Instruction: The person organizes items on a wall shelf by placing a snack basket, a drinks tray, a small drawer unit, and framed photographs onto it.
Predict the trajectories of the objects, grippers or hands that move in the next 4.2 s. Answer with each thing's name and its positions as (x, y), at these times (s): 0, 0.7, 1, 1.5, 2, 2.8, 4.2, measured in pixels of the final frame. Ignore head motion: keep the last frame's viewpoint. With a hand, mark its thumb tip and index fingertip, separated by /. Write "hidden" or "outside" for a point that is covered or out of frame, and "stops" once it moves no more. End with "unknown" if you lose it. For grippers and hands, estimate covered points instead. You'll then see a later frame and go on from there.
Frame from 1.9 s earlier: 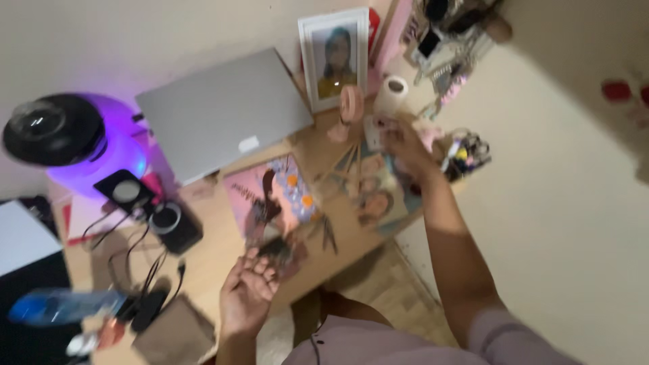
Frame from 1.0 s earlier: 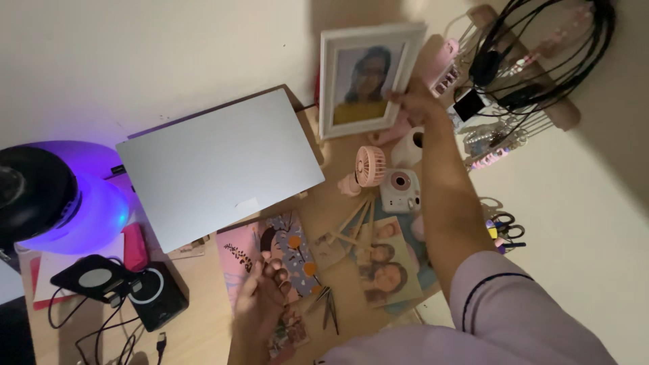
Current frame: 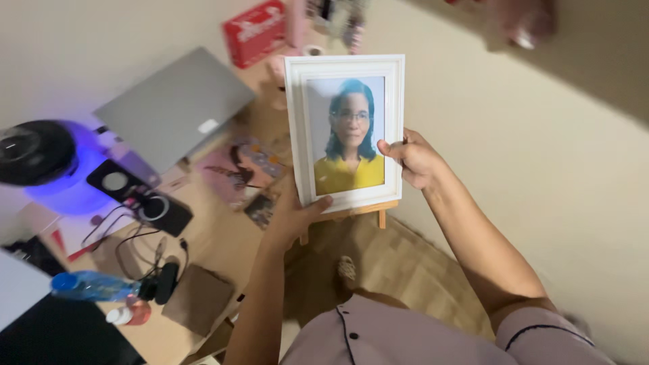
white-framed portrait with wooden stand: (346, 136) (545, 178) (575, 190) (462, 195) (276, 270) (218, 317) (533, 209)
left hand: (327, 198)/(310, 163) (485, 247)/(463, 204) (516, 262)/(488, 219) (450, 268)/(412, 232) (329, 341)/(272, 333) outside (489, 295)/(460, 243)
right hand: (378, 144)/(373, 132) (504, 266)/(531, 255) (554, 267)/(558, 265) (567, 246)/(569, 238) (401, 243)/(399, 243) (359, 241)/(354, 237) (639, 302)/(615, 289)

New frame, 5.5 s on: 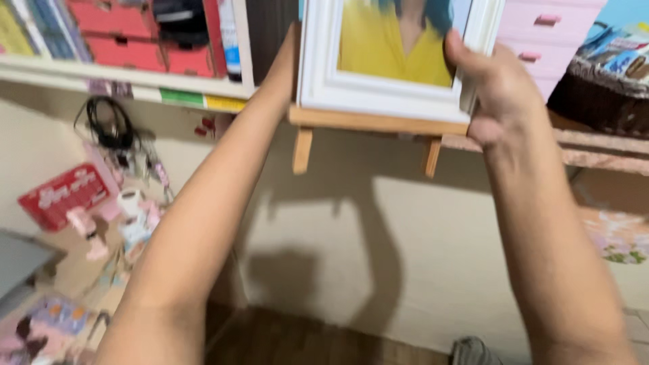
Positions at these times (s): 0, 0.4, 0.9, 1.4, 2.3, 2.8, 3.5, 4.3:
white-framed portrait with wooden stand: (396, 35) outside outside outside outside outside outside outside
left hand: (322, 27)/(334, 35) outside outside outside (335, 21)/outside (320, 30)/(310, 2) (329, 34)/(319, 24) (318, 47)/(306, 22)
right hand: (451, 36)/(435, 28) outside outside outside outside outside outside outside

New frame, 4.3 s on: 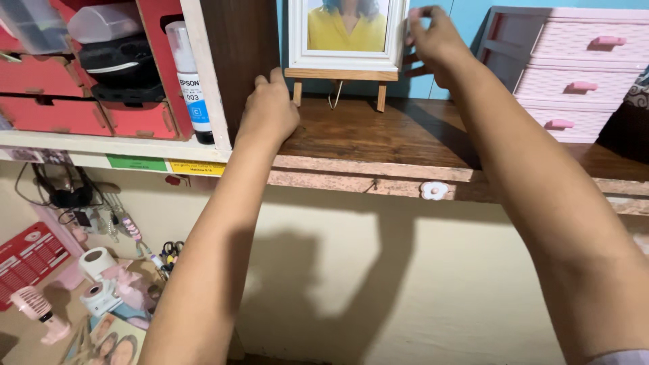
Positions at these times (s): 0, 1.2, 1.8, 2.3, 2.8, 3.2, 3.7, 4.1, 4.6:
white-framed portrait with wooden stand: (347, 22) hidden hidden hidden hidden hidden hidden hidden (305, 43)
photo of three people: (114, 343) (114, 343) (114, 343) (114, 343) (111, 361) (109, 347) (131, 333) (226, 331) (509, 323)
small wooden easel: (79, 347) (79, 347) (79, 347) (79, 347) (79, 347) (112, 357) (10, 353) outside (395, 81)
left hand: (292, 105)/(277, 75) (262, 228)/(274, 219) outside outside outside (122, 359)/(117, 359) (52, 361)/(54, 356) outside/(5, 351) (381, 46)/(392, 47)

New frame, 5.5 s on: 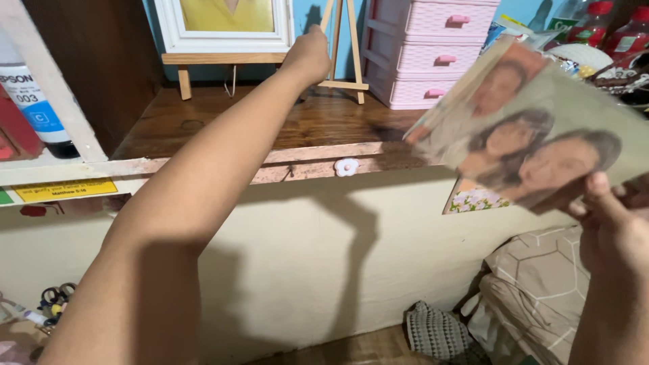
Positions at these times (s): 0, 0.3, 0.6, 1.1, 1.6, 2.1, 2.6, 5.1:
photo of three people: (532, 130) (503, 111) (500, 120) (506, 136) (505, 150) (503, 147) (469, 78) (306, 52)
small wooden easel: (341, 53) (341, 61) (339, 64) (334, 59) (334, 60) (327, 66) (330, 59) (325, 96)
left hand: (320, 55)/(318, 41) (323, 64)/(318, 48) (321, 65)/(315, 45) (321, 55)/(325, 54) (322, 52)/(327, 54) (313, 60)/(311, 61) (302, 52)/(306, 46) (294, 111)/(285, 92)
right hand: (598, 186)/(617, 185) (564, 167)/(589, 161) (556, 176)/(580, 168) (564, 181)/(586, 173) (556, 189)/(572, 183) (558, 187)/(576, 188) (524, 107)/(537, 101) unknown

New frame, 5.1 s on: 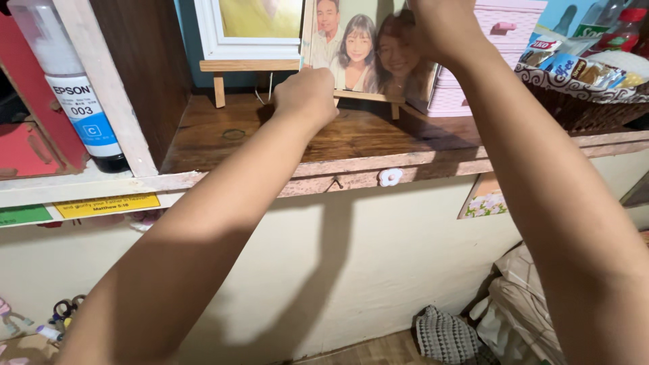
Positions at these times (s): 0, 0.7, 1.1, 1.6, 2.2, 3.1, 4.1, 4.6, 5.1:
white-framed portrait with wooden stand: (256, 22) (256, 22) (256, 22) (256, 22) (256, 22) (252, 11) (249, 3) (246, 6) (248, 19)
left hand: (333, 112)/(322, 92) (342, 110)/(328, 95) (339, 113)/(328, 97) (331, 110)/(323, 98) (332, 111)/(329, 100) (239, 90)/(199, 23) (209, 79)/(191, 32) (216, 88)/(177, 31) (216, 87)/(178, 29)

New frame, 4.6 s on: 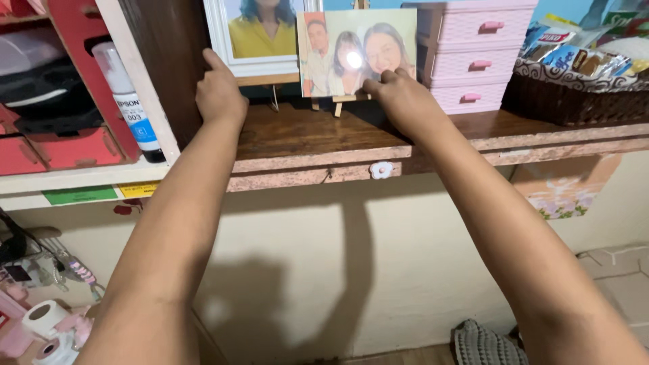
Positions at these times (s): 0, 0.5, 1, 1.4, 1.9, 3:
white-framed portrait with wooden stand: (260, 28) (263, 39) (264, 42) (262, 49) (268, 52) (249, 45)
photo of three people: (357, 53) (360, 55) (364, 60) (366, 65) (364, 64) (363, 57)
small wooden easel: (357, 97) (355, 99) (360, 103) (363, 110) (361, 107) (362, 100)
left hand: (240, 98)/(207, 54) (241, 97)/(209, 53) (221, 82)/(203, 41) (227, 104)/(202, 51) (223, 90)/(211, 50) (283, 109)/(275, 100)
right hand: (385, 96)/(365, 90) (383, 99)/(365, 92) (388, 105)/(370, 96) (398, 112)/(377, 98) (391, 108)/(371, 99) (397, 99)/(379, 89)

